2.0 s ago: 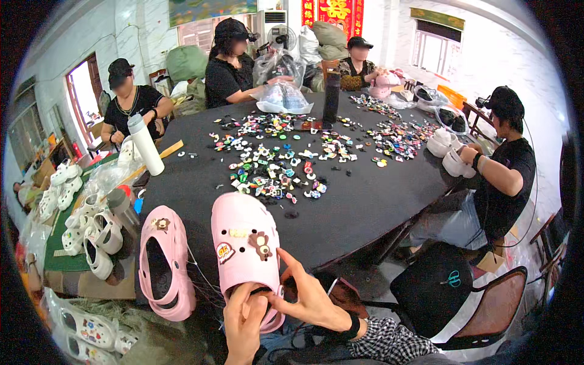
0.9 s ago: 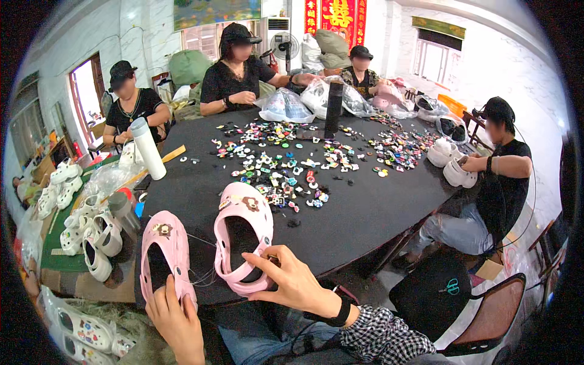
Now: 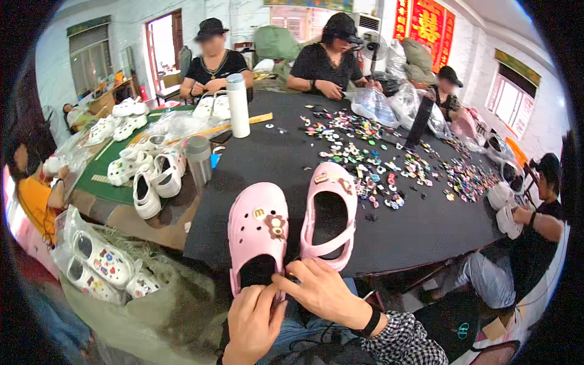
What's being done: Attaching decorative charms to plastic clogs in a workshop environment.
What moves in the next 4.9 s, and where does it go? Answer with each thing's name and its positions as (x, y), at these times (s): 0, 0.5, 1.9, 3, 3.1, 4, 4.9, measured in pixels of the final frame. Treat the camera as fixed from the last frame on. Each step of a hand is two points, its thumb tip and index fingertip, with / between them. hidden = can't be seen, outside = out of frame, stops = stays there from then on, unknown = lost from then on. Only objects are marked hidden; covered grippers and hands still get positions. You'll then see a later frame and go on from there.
pink clog with bear charm: (258, 237) (266, 241) (258, 241) (269, 245) (270, 244) (261, 245) (257, 256)
round colorful cartoon charm: hidden hidden (346, 270) (326, 251) (330, 247) (267, 252) (265, 251)
left hand: (284, 303)/(277, 286) (275, 305)/(263, 268) (250, 260)/(254, 242) (277, 271)/(270, 251) (278, 272)/(270, 252) (281, 273)/(275, 254) (273, 271)/(279, 265)
right hand: (293, 290)/(275, 273) (293, 295)/(283, 282) (349, 274)/(347, 257) (326, 259)/(324, 244) (327, 255)/(325, 240) (270, 251)/(270, 241) (270, 249)/(221, 203)

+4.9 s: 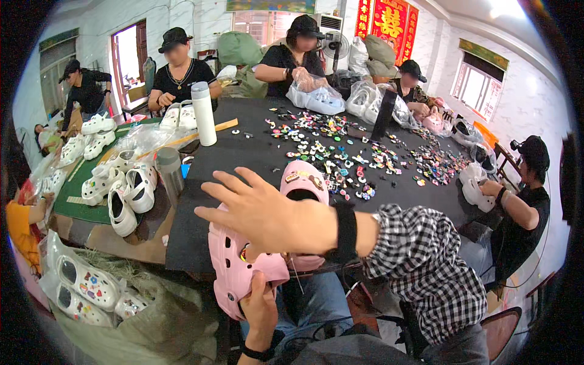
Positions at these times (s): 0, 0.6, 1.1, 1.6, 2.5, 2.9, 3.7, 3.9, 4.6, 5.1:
pink clog with bear charm: (304, 187) (304, 187) (304, 187) (304, 187) (304, 187) (304, 187) (304, 187) (304, 187) (304, 187) (313, 207)
pink clog with bear charm: (239, 260) (242, 271) (235, 275) (236, 266) (230, 247) (230, 248) (230, 248) (231, 248) (232, 249) (227, 248)
round colorful cartoon charm: (246, 253) hidden hidden (234, 257) (214, 255) (217, 257) (219, 256) (219, 256) (216, 257) (208, 257)
left hand: (257, 273)/(262, 266) (263, 280)/(257, 265) (259, 287)/(256, 274) (261, 293)/(253, 280) (234, 281)/(231, 262) (239, 284)/(235, 265) (245, 283)/(238, 262) (243, 283)/(238, 263) (241, 282)/(236, 265) (228, 286)/(227, 270)
right hand: (251, 251)/(198, 210) (253, 254)/(221, 227) (240, 258)/(215, 232) (235, 258)/(213, 215) (288, 278)/(274, 261) (255, 264)/(254, 241) (266, 264)/(244, 263) (262, 262)/(252, 248) (286, 261)/(278, 246) (301, 271)/(292, 238)

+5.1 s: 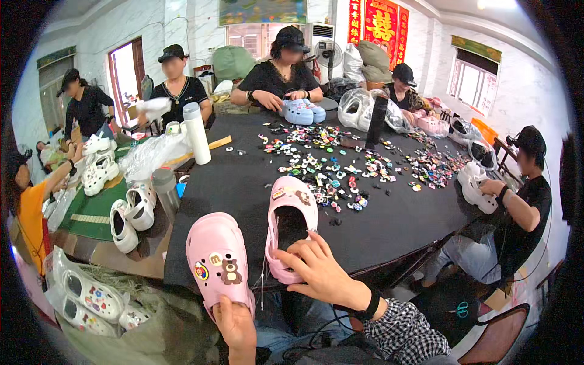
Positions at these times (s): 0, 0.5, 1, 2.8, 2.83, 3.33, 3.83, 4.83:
pink clog with bear charm: (292, 224) (287, 239) (295, 241) (286, 246) stops
pink clog with bear charm: (219, 263) (221, 264) (221, 265) (225, 266) (225, 267) (234, 269) stops
round colorful cartoon charm: (202, 272) (205, 271) (204, 276) (214, 275) (214, 274) (230, 276) (220, 274) (225, 273)
left hand: (221, 299)/(220, 284) (224, 299)/(223, 282) (222, 302)/(224, 284) (240, 302)/(239, 287) (240, 301)/(239, 285) (278, 295)/(266, 280) (280, 286)/(259, 275) (280, 285)/(265, 274)
right hand: (291, 284)/(279, 253) (311, 296)/(292, 276) (298, 208)/(304, 202) (316, 263)/(304, 224) (316, 264)/(305, 225) (316, 270)/(310, 232) (302, 266)/(296, 233) (300, 253)/(283, 235)

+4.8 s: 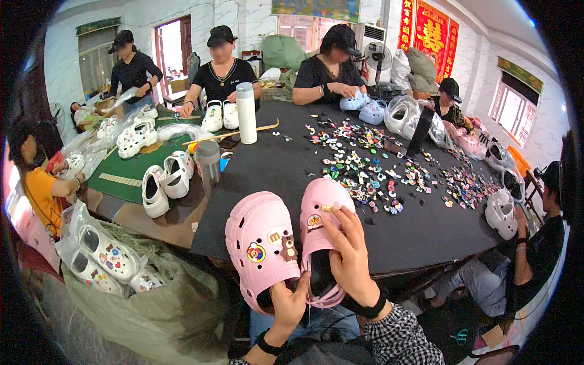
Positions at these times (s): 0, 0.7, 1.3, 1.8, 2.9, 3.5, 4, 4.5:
pink clog with bear charm: (324, 237) (330, 241) (332, 236) (331, 232) (306, 222) (149, 204) (153, 196) (167, 180)
pink clog with bear charm: (263, 248) (260, 240) (276, 232) (275, 231) (260, 236) (134, 240) (138, 223) (143, 198)
round colorful cartoon charm: (255, 253) (242, 230) (262, 214) (263, 212) (256, 203) (116, 220) hidden hidden
left hand: (308, 273)/(294, 260) (284, 260)/(278, 254) (297, 261)/(296, 243) (296, 256)/(292, 237) (312, 293)/(287, 282) (201, 271)/(162, 269) (185, 240)/(153, 238) (179, 218)/(162, 204)
right hand: (334, 245)/(323, 224) (310, 312)/(316, 291) (305, 304)/(282, 287) (282, 302)/(282, 284) (283, 278)/(287, 263) (162, 258)/(152, 245) (157, 231)/(150, 222) (171, 205)/(160, 194)

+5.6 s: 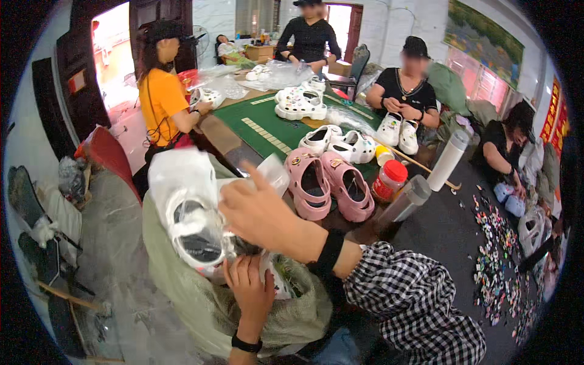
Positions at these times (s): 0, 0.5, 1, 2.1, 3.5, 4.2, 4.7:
pair of white decorated clogs: (208, 233) (207, 263) (441, 268) (444, 304) (428, 358) (453, 332) (471, 326)
translucent plastic bag: (203, 208) (211, 252) (462, 251) (445, 321) (393, 317) (371, 295) (380, 286)
left hand: (267, 270)/(256, 256) (283, 274)/(257, 258) (361, 305)/(389, 291) (414, 334)/(435, 311) (332, 255)/(337, 248) (305, 253)/(302, 246) (309, 269)/(310, 257)
right hand: (229, 223)/(222, 202) (277, 333)/(269, 319) outside/(465, 364) (451, 333)/(460, 308) outside (479, 342)/(481, 337) (501, 337)/(506, 331)

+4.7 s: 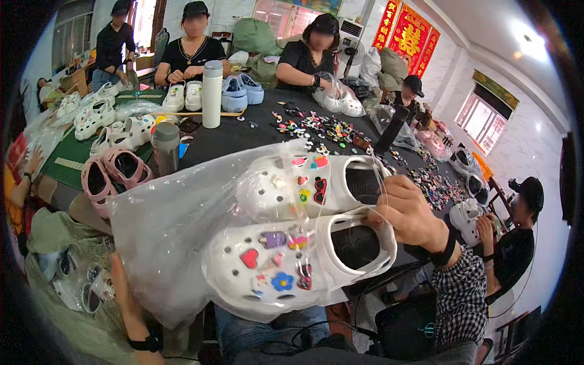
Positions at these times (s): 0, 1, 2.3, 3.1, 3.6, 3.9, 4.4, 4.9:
pair of white decorated clogs: (301, 233) (305, 245) (287, 217) (287, 217) (278, 218) (288, 220) (316, 216) (310, 217)
translucent plastic bag: (210, 239) (200, 256) (204, 233) (207, 228) (196, 241) (196, 245) (165, 244) (69, 257)
left hand: (120, 255)/(123, 246) (116, 256)/(120, 248) (121, 248)/(124, 239) (137, 256)/(136, 248) (118, 264)/(123, 256) (102, 261)/(110, 252) (75, 266)/(84, 251) (49, 306)/(46, 302)
right hand: (377, 223)/(373, 214) (367, 234)/(365, 226) (311, 176)/(311, 169) (298, 169)/(291, 161) (304, 217)/(305, 203) (319, 265)/(327, 241) (359, 252)/(360, 229) (352, 211)/(338, 184)

